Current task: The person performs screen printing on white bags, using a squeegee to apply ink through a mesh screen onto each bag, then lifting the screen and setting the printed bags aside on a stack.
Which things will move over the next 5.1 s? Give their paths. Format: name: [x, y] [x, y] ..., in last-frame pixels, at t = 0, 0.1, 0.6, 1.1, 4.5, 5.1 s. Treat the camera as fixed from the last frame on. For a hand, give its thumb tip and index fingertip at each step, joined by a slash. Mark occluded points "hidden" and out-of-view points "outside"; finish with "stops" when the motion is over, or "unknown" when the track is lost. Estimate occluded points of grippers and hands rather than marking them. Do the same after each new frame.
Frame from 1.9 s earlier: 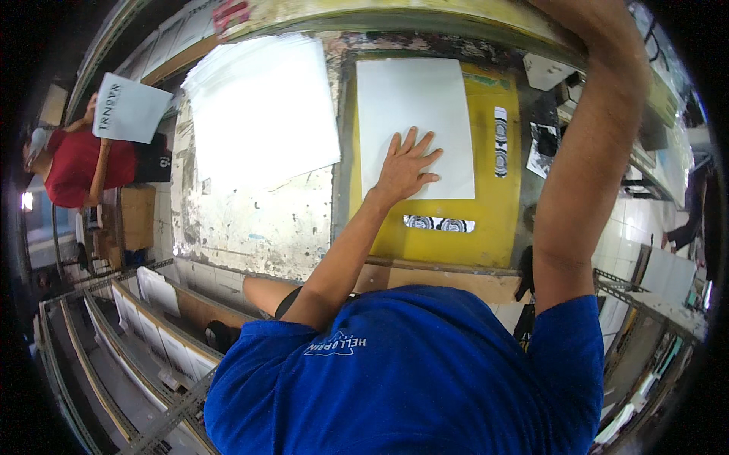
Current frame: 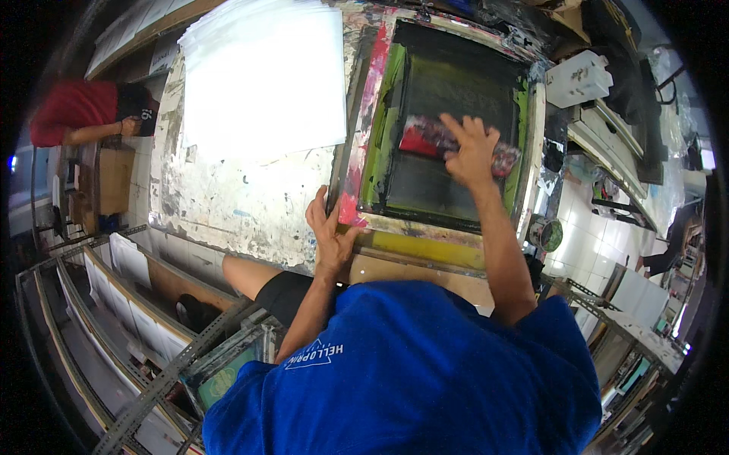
wooden mesh printing screen: [447, 131] [450, 131] [444, 127] [448, 132] hidden [553, 44]
red ink-stained squeegee: [458, 144] [463, 117] [459, 36] [481, 65] hidden hidden
white bag: hidden hidden hidden hidden [426, 118] [456, 143]
left hand: [369, 228]/[345, 196] [369, 230]/[344, 197] [369, 233]/[343, 199] [367, 231]/[340, 200] [433, 175]/[438, 150] [452, 201]/[462, 176]
right hand: [452, 154]/[444, 116] [457, 124]/[449, 87] [460, 39]/[450, 14] [484, 68]/[486, 37] unknown

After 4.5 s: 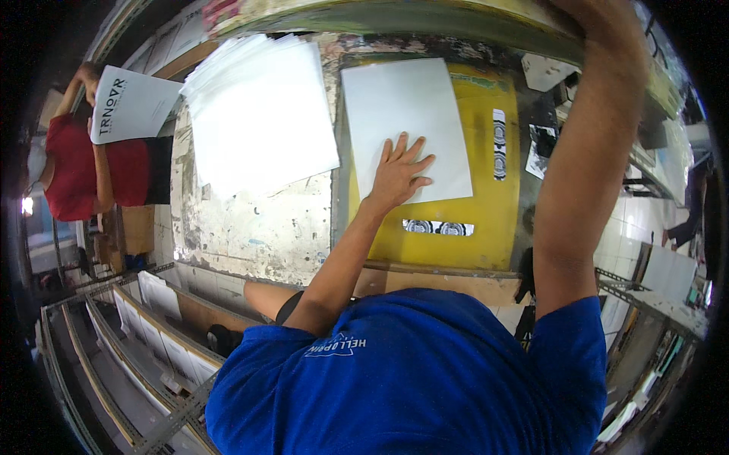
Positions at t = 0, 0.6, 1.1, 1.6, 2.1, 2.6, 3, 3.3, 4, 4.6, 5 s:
wooden mesh printing screen: hidden [456, 26] [447, 28] [438, 135] [439, 134] [432, 135] [433, 135] [437, 134] [469, 28] outside outside
red ink-stained squeegee: hidden hidden hidden [433, 186] [445, 179] [436, 57] [442, 60] [455, 137] outside stops
white bag: [407, 130] [440, 148] [439, 150] hidden hidden hidden hidden hidden [461, 156] [448, 127] [321, 134]
left hand: [431, 184]/[432, 159] [453, 207]/[459, 181] [457, 204]/[462, 172] [365, 227]/[322, 183] [370, 241]/[349, 212] [373, 245]/[349, 217] [374, 246]/[350, 216] [366, 239]/[342, 213] [377, 84]/[366, 70] [372, 73]/[368, 74] [235, 150]/[238, 150]

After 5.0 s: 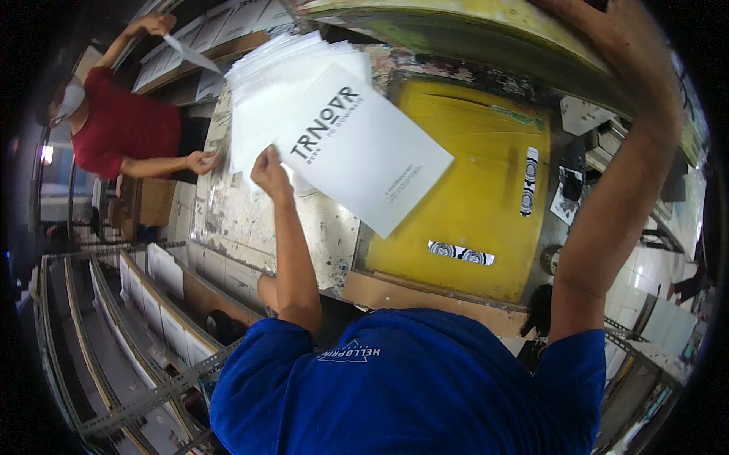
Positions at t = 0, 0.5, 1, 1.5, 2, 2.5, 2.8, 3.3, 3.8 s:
wooden mesh printing screen: [501, 34] [500, 38] [502, 39] [511, 57] [523, 71] [492, 125] [475, 169] [469, 164] [463, 163]
red ink-stained squeegee: [511, 42] [511, 42] [511, 42] [511, 42] [511, 42] [511, 42] [485, 232] [474, 192] [478, 79]
white bag: [362, 148] [275, 193] [180, 120] stops
white bag: hidden hidden [306, 123] [449, 158] [472, 177] [474, 197] hidden hidden hidden
left hand: [270, 150]/[273, 149] [253, 171]/[244, 170] [361, 151]/[358, 150] [461, 206]/[466, 180] [480, 230]/[487, 205] [431, 202]/[384, 134] [397, 254]/[367, 212] [397, 258]/[374, 226] [397, 261]/[374, 230]
right hand: outside [514, 6]/outside [504, 2]/outside outside [528, 1]/outside [523, 121]/[525, 75] [472, 234]/[470, 201] [471, 200]/[462, 163] [481, 91]/[469, 61]

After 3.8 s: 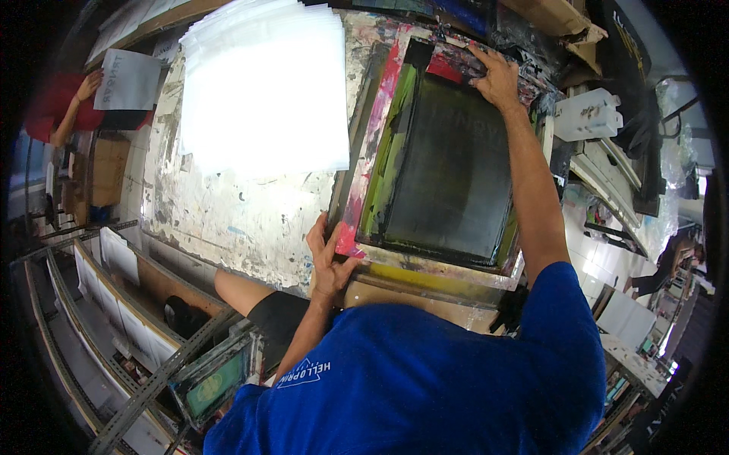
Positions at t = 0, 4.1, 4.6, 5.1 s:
wooden mesh printing screen: [448, 157] hidden [579, 107] [569, 129]
white bag: hidden [389, 144] [453, 167] [458, 176]
left hand: [367, 258]/[342, 223] [401, 192]/[400, 166] [449, 225]/[462, 199] [457, 227]/[469, 190]

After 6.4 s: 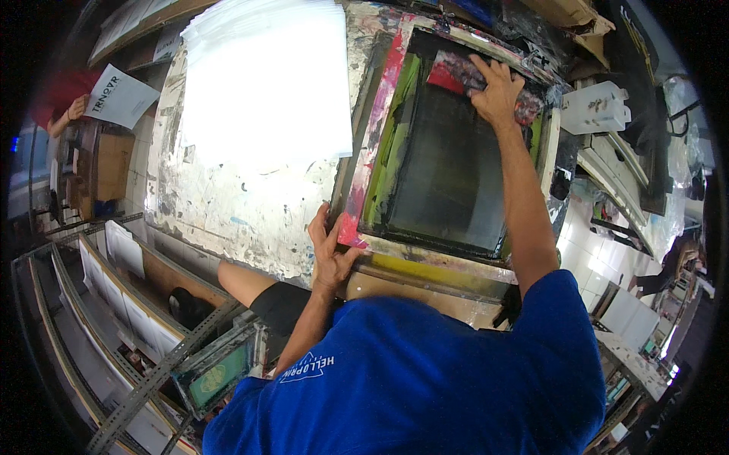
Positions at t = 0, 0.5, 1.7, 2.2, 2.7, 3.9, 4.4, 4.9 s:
wooden mesh printing screen: [453, 148] [453, 148] [646, 92] [614, 68] [606, 58] [596, 55] [609, 85] [606, 97]
red ink-stained squeegee: [484, 89] [487, 49] hidden hidden hidden hidden hidden hidden
white bag: hidden hidden [495, 176] [521, 198] [264, 163] [101, 211] stops
white bag: hidden hidden hidden hidden hidden [272, 81] [409, 130] [456, 156]
left hand: [370, 249]/[345, 213] [370, 251]/[345, 215] [419, 75]/[415, 58] [366, 66]/[364, 66] [180, 166]/[184, 166] [334, 118]/[327, 115] [424, 185]/[431, 156] [463, 217]/[476, 191]
right hand: [476, 92]/[472, 56] [484, 53]/[481, 28] unknown

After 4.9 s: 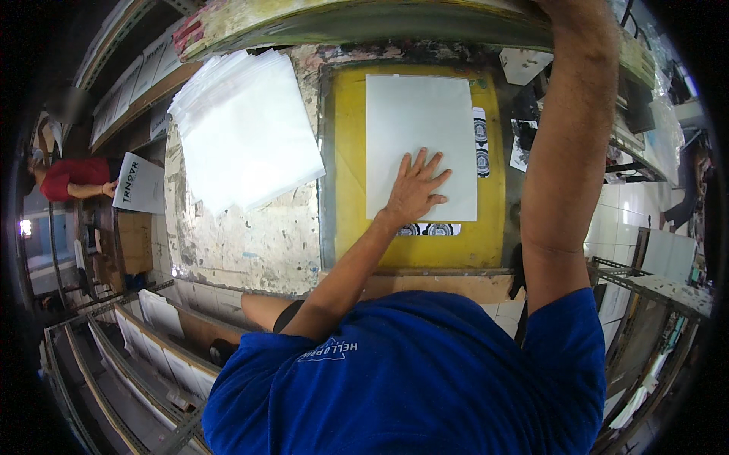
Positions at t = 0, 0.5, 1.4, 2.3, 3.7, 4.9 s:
wooden mesh printing screen: [410, 18] [387, 51] [416, 138] [410, 140] [386, 5] [357, 9]
red ink-stained squeegee: hidden hidden [429, 158] [416, 63] hidden hidden
white bag: [420, 148] [420, 154] hidden hidden [423, 151] [231, 192]
left hand: [446, 201]/[449, 173] [429, 177]/[400, 132] [364, 248]/[335, 222] [366, 253]/[337, 227] [373, 88]/[364, 85] [267, 162]/[253, 157]
right hand: outside outside [425, 168]/[406, 133] [412, 67]/[393, 51] outside outside

